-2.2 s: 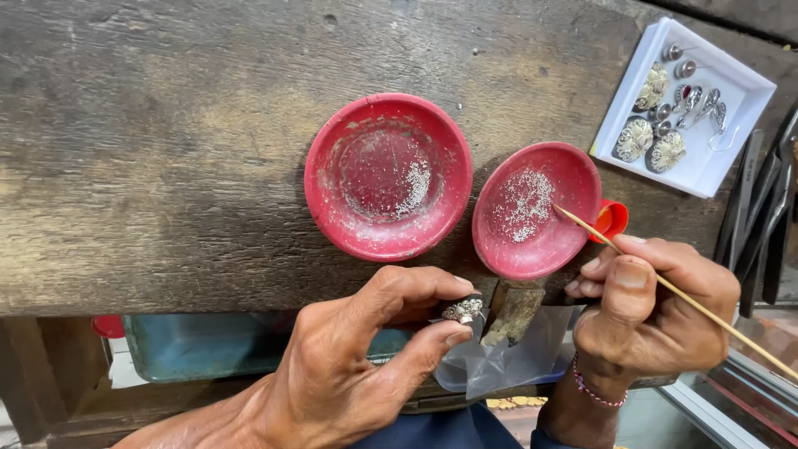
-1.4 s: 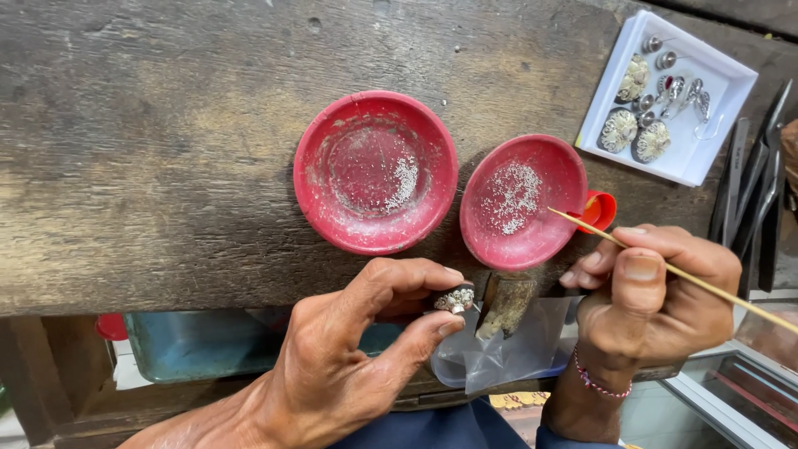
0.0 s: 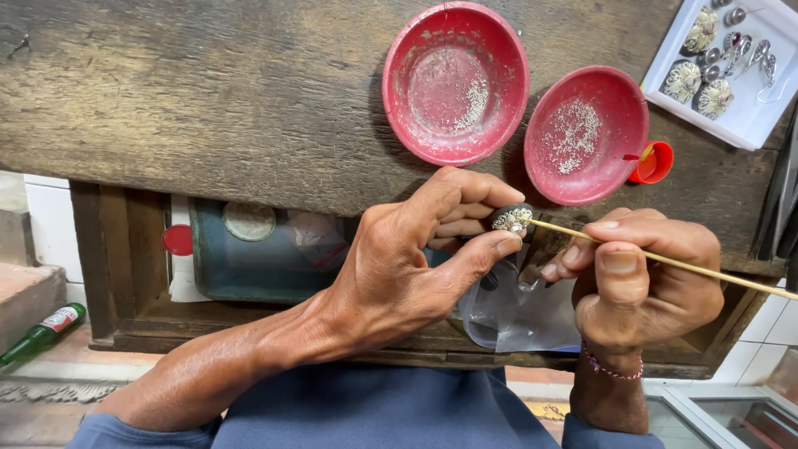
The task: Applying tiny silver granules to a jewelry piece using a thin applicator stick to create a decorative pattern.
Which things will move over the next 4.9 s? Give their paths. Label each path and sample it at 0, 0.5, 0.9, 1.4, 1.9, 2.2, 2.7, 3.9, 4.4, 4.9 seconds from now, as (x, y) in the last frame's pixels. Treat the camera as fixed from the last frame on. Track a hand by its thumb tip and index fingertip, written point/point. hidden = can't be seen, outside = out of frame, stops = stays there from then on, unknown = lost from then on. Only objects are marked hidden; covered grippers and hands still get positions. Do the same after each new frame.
right hand: (618, 238)/(596, 225) (618, 236)/(599, 225) (618, 236)/(597, 228) (617, 236)/(598, 225) (619, 238)/(599, 227) (617, 239)/(597, 228) (612, 240)/(595, 229) (617, 240)/(598, 231) (645, 240)/(624, 225) (634, 238)/(610, 228)

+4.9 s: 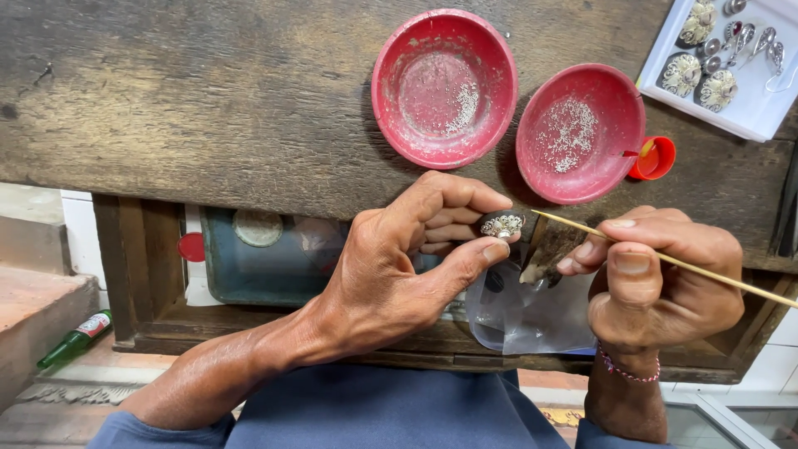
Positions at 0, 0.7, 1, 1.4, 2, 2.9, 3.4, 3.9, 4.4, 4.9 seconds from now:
thin wooden applicator stick: (666, 258) (672, 254) (699, 252) (752, 244) outside (787, 233) (714, 271) (662, 311) (660, 315) (656, 308)
right hand: (630, 235)/(608, 226) (639, 235)/(617, 223) (675, 228)/(656, 216) (733, 221)/(715, 221) (742, 191)/(733, 186) (737, 186)/(729, 185) (691, 252)/(673, 237) (610, 275)/(599, 255) stops

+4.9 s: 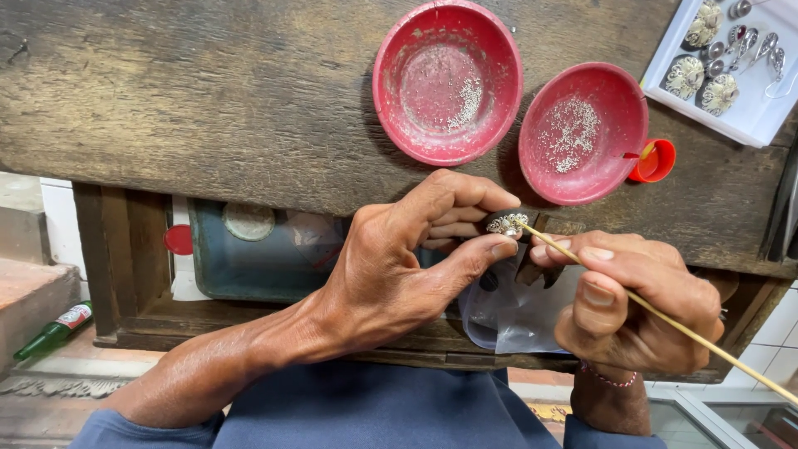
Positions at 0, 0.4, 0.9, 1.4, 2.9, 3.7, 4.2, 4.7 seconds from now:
thin wooden applicator stick: (658, 313) (658, 315) (658, 308) (699, 289) (694, 239) (669, 289) (666, 289) (663, 289)
right hand: (608, 278)/(602, 258) (607, 284)/(605, 265) (605, 277)/(596, 258) (651, 258)/(633, 238) (646, 199)/(632, 200) (614, 261)/(612, 247) (609, 256)/(608, 247) (609, 259)/(600, 246)

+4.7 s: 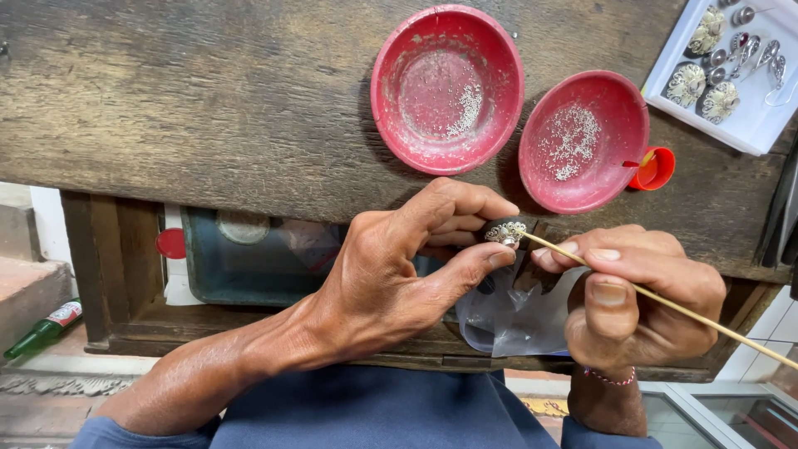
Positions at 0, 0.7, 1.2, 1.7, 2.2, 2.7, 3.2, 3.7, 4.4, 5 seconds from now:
thin wooden applicator stick: (661, 299) (661, 299) (684, 289) (789, 266) (791, 251) (766, 245) (665, 317) (660, 313) (655, 304) (669, 309)
right hand: (608, 268)/(599, 255) (607, 267)/(601, 254) (651, 262)/(637, 243) (734, 210)/(723, 206) (738, 194)/(729, 197) (771, 230)/(730, 208) (620, 287)/(608, 268) (613, 281)/(599, 262) (615, 274)/(596, 260) (620, 279)/(601, 258)

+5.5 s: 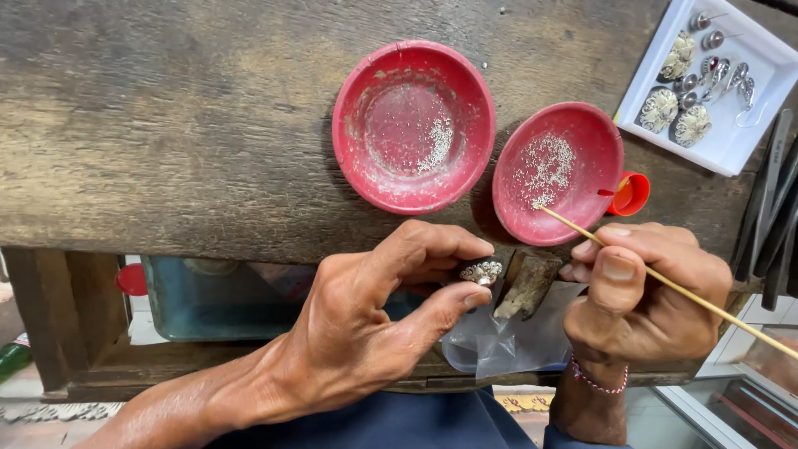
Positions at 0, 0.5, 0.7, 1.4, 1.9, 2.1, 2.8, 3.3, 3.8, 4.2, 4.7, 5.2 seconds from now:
thin wooden applicator stick: (670, 283) (663, 275) (662, 274) (665, 276) (667, 292) (648, 315) (637, 322) stops
right hand: (622, 244)/(611, 236) (617, 235)/(609, 233) (614, 234)/(607, 232) (621, 238)/(615, 236) (641, 270)/(620, 256) (620, 302)/(593, 287) (594, 296)/(591, 283) (596, 293)/(592, 283) (596, 296)/(583, 282) (598, 297)/(586, 282) (598, 306)/(585, 286) (596, 300)/(583, 283)

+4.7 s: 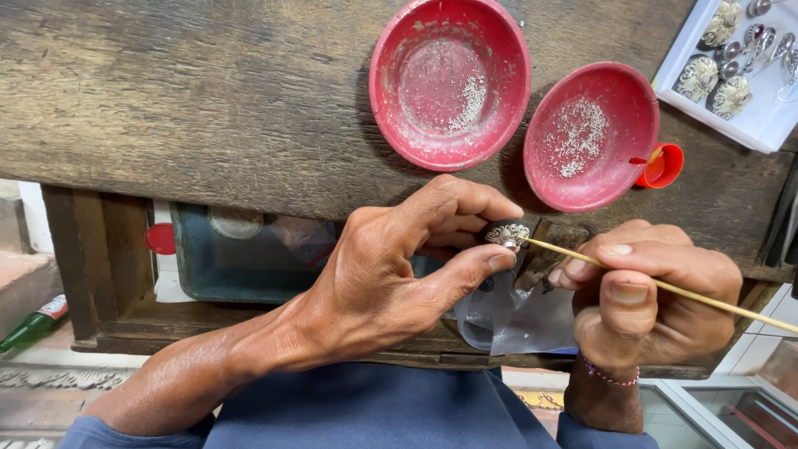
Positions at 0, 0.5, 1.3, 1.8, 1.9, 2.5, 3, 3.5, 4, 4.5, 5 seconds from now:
right hand: (625, 265)/(611, 250) (622, 261)/(608, 248) (620, 264)/(608, 248) (625, 265)/(609, 250) (620, 265)/(604, 250) (620, 263)/(603, 251) (616, 267)/(595, 262) (616, 266)/(599, 260) (614, 266)/(601, 253) stops

